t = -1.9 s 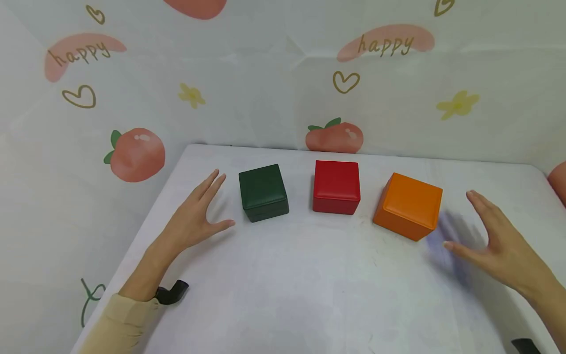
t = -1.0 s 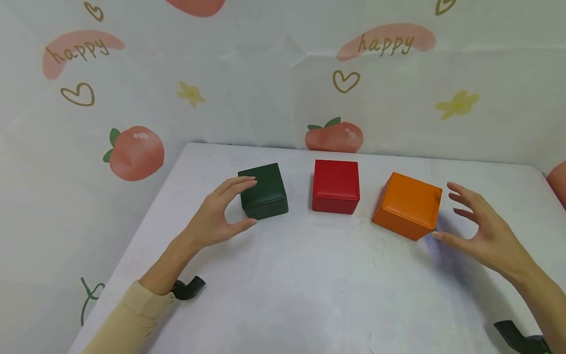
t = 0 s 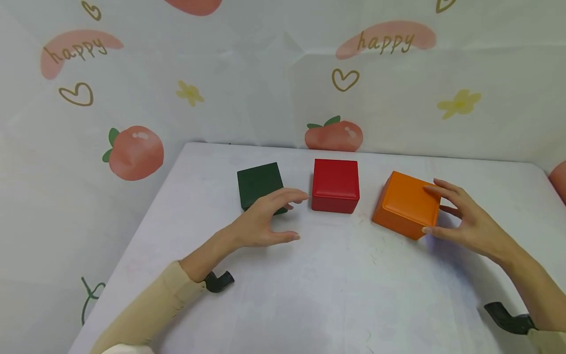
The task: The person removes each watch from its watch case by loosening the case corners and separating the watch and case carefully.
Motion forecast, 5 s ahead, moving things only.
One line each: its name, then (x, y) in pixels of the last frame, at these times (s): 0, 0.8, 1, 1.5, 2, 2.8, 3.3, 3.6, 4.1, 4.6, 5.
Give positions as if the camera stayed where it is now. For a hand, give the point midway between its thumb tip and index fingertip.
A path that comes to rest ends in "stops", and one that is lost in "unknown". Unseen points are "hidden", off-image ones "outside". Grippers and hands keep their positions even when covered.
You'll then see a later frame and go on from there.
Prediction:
left hand: (300, 218) (329, 228) (335, 232) (346, 236) (359, 234) (368, 223) (370, 220) (370, 218) (375, 212) stops

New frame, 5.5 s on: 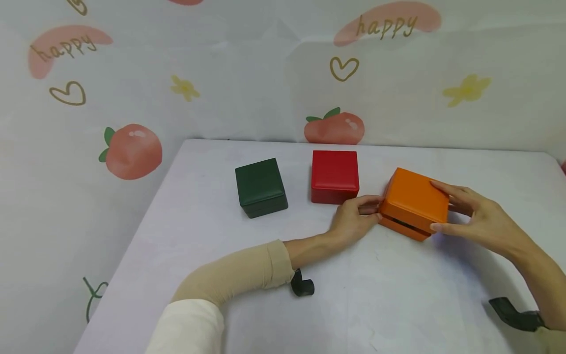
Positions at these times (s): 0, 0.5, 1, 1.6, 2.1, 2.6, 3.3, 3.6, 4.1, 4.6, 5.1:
orange watch box: (413, 203) (414, 203) (415, 202) (415, 202) (415, 201) (415, 201) (415, 198) (415, 199) (416, 198) (418, 193) (419, 190)
right hand: (433, 203) (437, 200) (441, 192) (444, 184) (442, 183) (446, 180) (453, 170) (451, 176) (443, 182) (449, 166) (452, 154)

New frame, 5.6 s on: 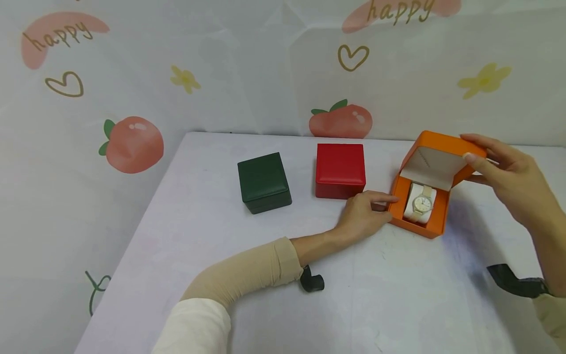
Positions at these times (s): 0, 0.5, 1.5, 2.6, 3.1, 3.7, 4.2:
left hand: (394, 207) (395, 207) (407, 197) (413, 196) stops
right hand: (466, 148) (465, 152) (486, 173) (455, 197) (445, 202) (436, 207) (430, 207)

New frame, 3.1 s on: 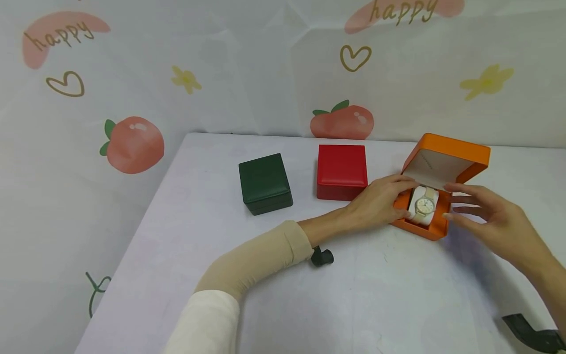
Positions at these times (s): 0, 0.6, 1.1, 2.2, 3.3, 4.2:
right hand: (448, 204) (438, 209) (432, 209) (433, 208) (439, 211) (438, 216)

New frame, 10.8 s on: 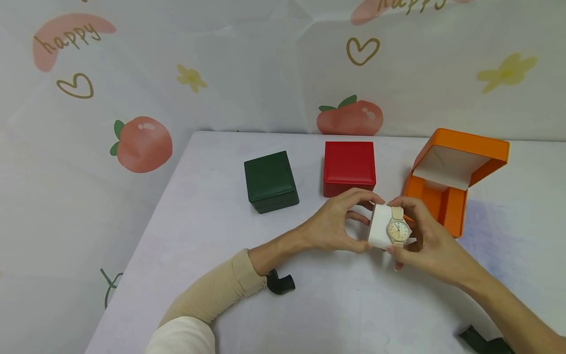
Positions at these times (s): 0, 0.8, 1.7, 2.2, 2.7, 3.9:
watch with beige strap: (398, 230) (400, 222) (400, 223) (397, 233) (400, 240) (407, 250)
white watch cushion: (383, 226) (379, 227) (365, 227) (364, 225) (374, 217) (407, 214)
right hand: (387, 230) (395, 222) (393, 223) (390, 234) (396, 238) (402, 249)

